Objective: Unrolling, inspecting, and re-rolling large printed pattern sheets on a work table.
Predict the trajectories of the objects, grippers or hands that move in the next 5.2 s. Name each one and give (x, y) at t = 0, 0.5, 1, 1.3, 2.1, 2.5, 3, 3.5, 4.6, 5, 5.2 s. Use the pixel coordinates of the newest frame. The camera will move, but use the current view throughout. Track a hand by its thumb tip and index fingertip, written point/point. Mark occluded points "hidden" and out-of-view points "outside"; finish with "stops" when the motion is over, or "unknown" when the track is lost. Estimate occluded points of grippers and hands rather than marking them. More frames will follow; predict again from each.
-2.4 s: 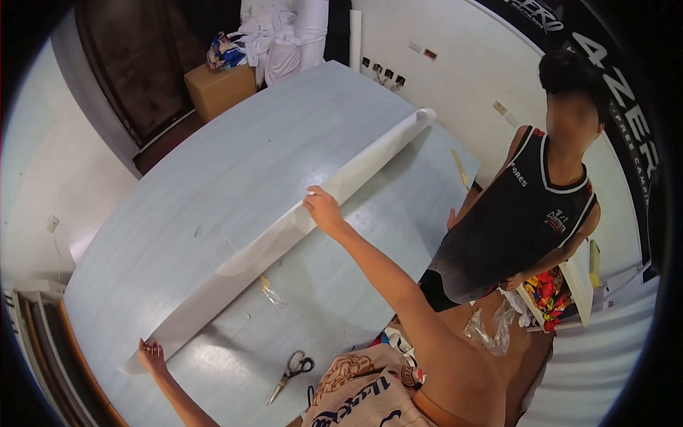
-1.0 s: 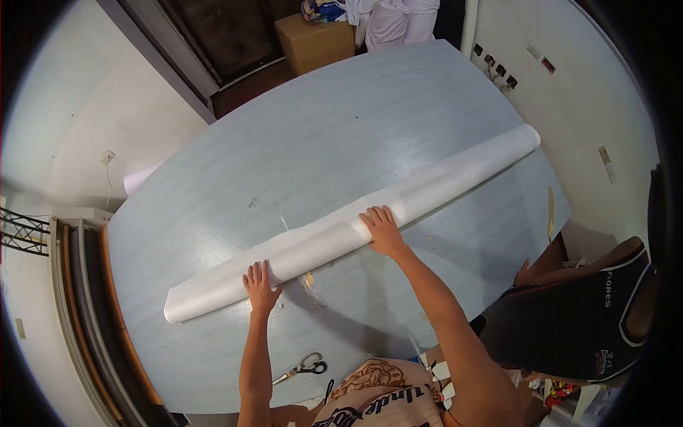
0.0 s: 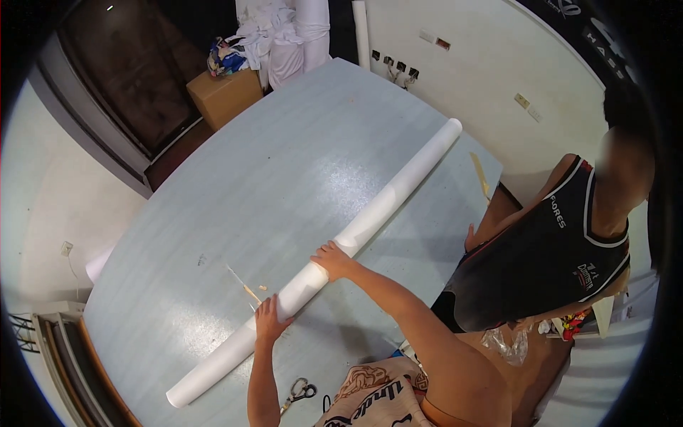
thick white roll of printed pattern paper: (312, 280) (320, 280) (320, 282) (326, 274) (329, 261) (323, 257) (313, 243) (314, 236) (300, 216) (295, 212) (294, 216)
left hand: (292, 321)/(274, 295) (310, 311)/(294, 287) (314, 310)/(298, 286) (327, 299)/(307, 278) (328, 273)/(327, 242) (323, 265)/(314, 233) (301, 250)/(302, 222) (300, 242)/(292, 212) (284, 219)/(275, 191) (285, 215)/(272, 191) (298, 220)/(280, 195)
right hand: (331, 281)/(313, 260) (330, 284)/(316, 263) (337, 282)/(323, 269) (353, 283)/(347, 280) (364, 298)/(359, 294) (363, 298)/(358, 295) (360, 295)/(356, 293) (362, 295)/(359, 293) (362, 296)/(359, 293) (363, 299)/(360, 295) (365, 303)/(362, 299)

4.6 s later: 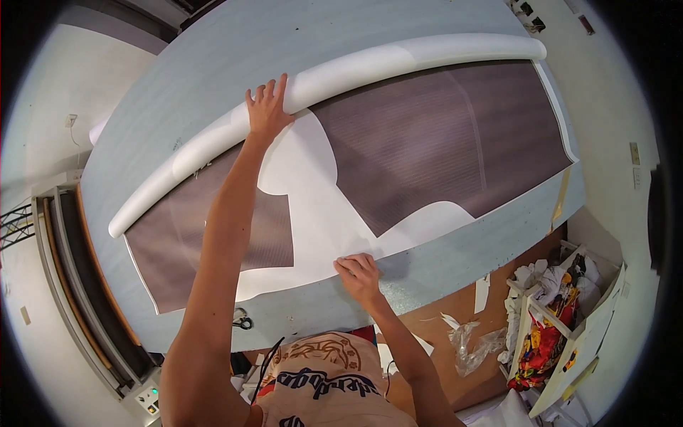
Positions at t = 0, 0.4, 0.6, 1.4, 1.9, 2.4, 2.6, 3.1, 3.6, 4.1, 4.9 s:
thick white roll of printed pattern paper: (304, 123) (301, 113) (295, 120) (304, 188) (315, 239) (327, 259) (326, 261) (337, 251) (343, 252) (356, 259) (342, 296)
left hand: (289, 116)/(285, 75) (291, 111)/(283, 73) (305, 124)/(287, 84) (327, 204)/(304, 181) (331, 254)/(308, 224) (333, 276)/(321, 247) (338, 278)/(328, 242) (340, 274)/(335, 237) (340, 276)/(333, 241) (345, 284)/(335, 245) (334, 322)/(330, 275)
right hand: (339, 268)/(337, 264) (342, 267)/(339, 262) (340, 276)/(337, 271) (351, 288)/(349, 282) (362, 292)/(362, 288) (353, 249)/(353, 245) (347, 243)/(353, 241) (346, 250)/(352, 244) (344, 254)/(348, 247) (347, 262)/(350, 252) (335, 315)/(342, 295)

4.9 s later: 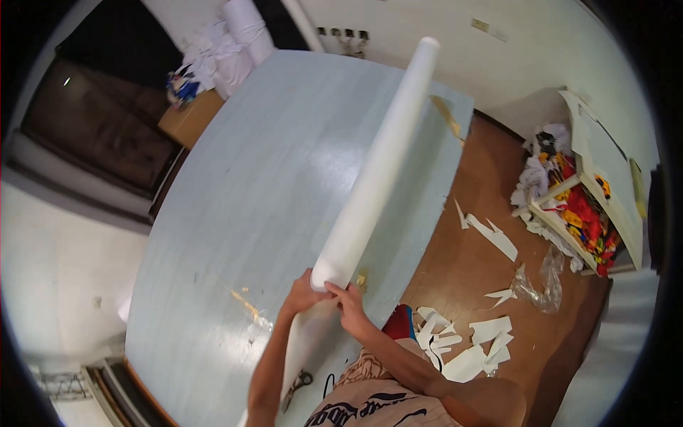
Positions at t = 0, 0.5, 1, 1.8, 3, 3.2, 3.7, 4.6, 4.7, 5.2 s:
thick white roll of printed pattern paper: (329, 275) (271, 329) (292, 394) (587, 340) hidden hidden hidden (611, 100) (611, 99) (597, 93)
left hand: (334, 294)/(318, 273) (282, 345)/(276, 303) outside/(283, 390) (604, 354)/(574, 342) unknown
right hand: (328, 285)/(331, 277) (287, 322)/(290, 300) (344, 394)/(291, 376) (571, 341)/(543, 325) unknown

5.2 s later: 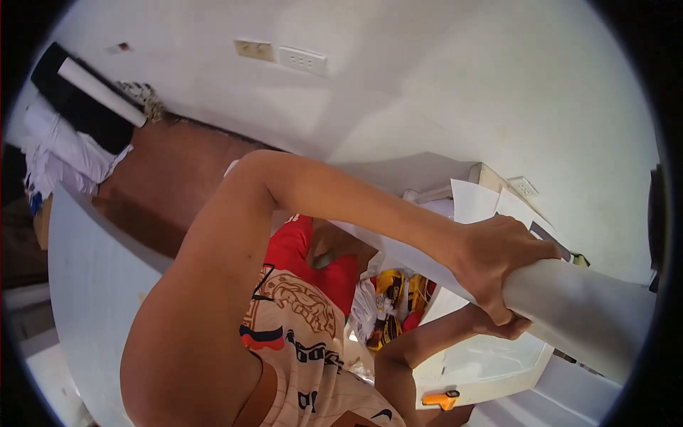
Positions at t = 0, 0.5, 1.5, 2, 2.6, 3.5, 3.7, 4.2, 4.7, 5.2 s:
thick white roll of printed pattern paper: (528, 290) (493, 237) (476, 214) (512, 181) (580, 141) (531, 112) (505, 122) stops
left hand: (498, 319)/(548, 271) (464, 236)/(501, 205) (453, 213)/(484, 185) (463, 212)/(476, 174) (483, 202)/(488, 167) (463, 187)/(465, 141) (429, 172)/(428, 141) (387, 195)/(381, 176) (346, 254)/(335, 245) (422, 331)/(414, 330)
right hand: (512, 311)/(522, 280) (476, 260)/(483, 246) (445, 238)/(452, 230) (498, 219)/(525, 211) (549, 147)/(569, 151) (563, 194)/(567, 184) (532, 256)/(532, 248) (386, 315)/(388, 315) (386, 372)/(379, 371) (378, 390)/(370, 390)

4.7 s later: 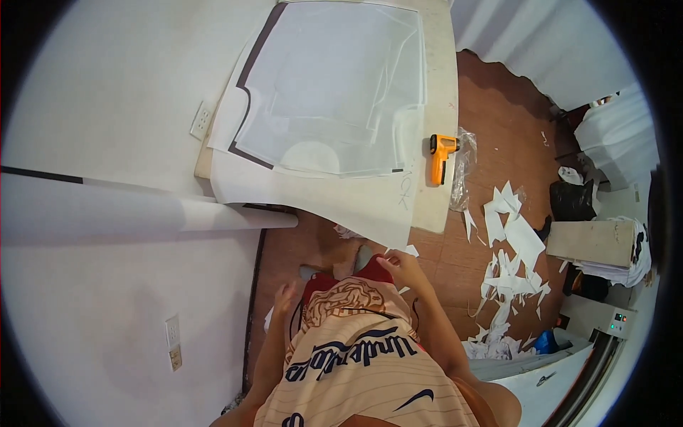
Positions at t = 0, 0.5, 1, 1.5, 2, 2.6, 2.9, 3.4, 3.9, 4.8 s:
white curtain: (539, 43) (539, 43) (539, 43) (539, 43) (539, 43) (539, 43) (539, 43) outside outside outside
left hand: (293, 281)/(292, 284) (344, 220)/(349, 221) (325, 213)/(324, 217) (402, 184)/(397, 183) (485, 144)/(482, 142) (489, 16)/(479, 8) outside outside outside outside
right hand: (379, 262)/(385, 260) (399, 266)/(407, 265) (426, 267)/(433, 265) (511, 246)/(512, 243) (523, 194)/(521, 191) (524, 66)/(523, 69) (515, 29)/(513, 31) outside outside outside

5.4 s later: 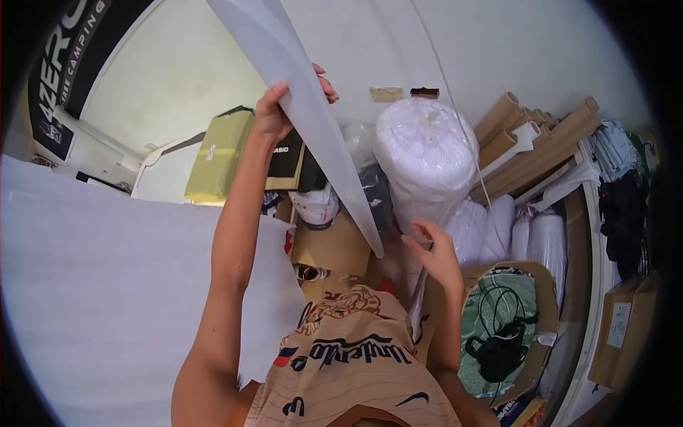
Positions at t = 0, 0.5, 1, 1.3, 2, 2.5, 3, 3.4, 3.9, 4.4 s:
thin white roll of pattern paper: (304, 101) (382, 175) (153, 359) (103, 373) (140, 328) (114, 323) (94, 328) (89, 324) stops
white curtain: (117, 288) (117, 288) (169, 412) outside outside outside stops
left hand: (279, 85)/(323, 73) (394, 156)/(379, 126) (129, 352)/(125, 345) outside outside (126, 334)/(130, 326) (99, 325)/(101, 322) (92, 320)/(95, 319) stops
right hand: (407, 241)/(415, 225) (369, 210)/(398, 186) (390, 247)/(408, 210) (260, 302)/(258, 266) (158, 329)/(163, 324) (112, 315)/(120, 324) (95, 329)/(92, 325) (88, 327)/(86, 324) (87, 330)/(85, 327) (92, 327)/(91, 325)

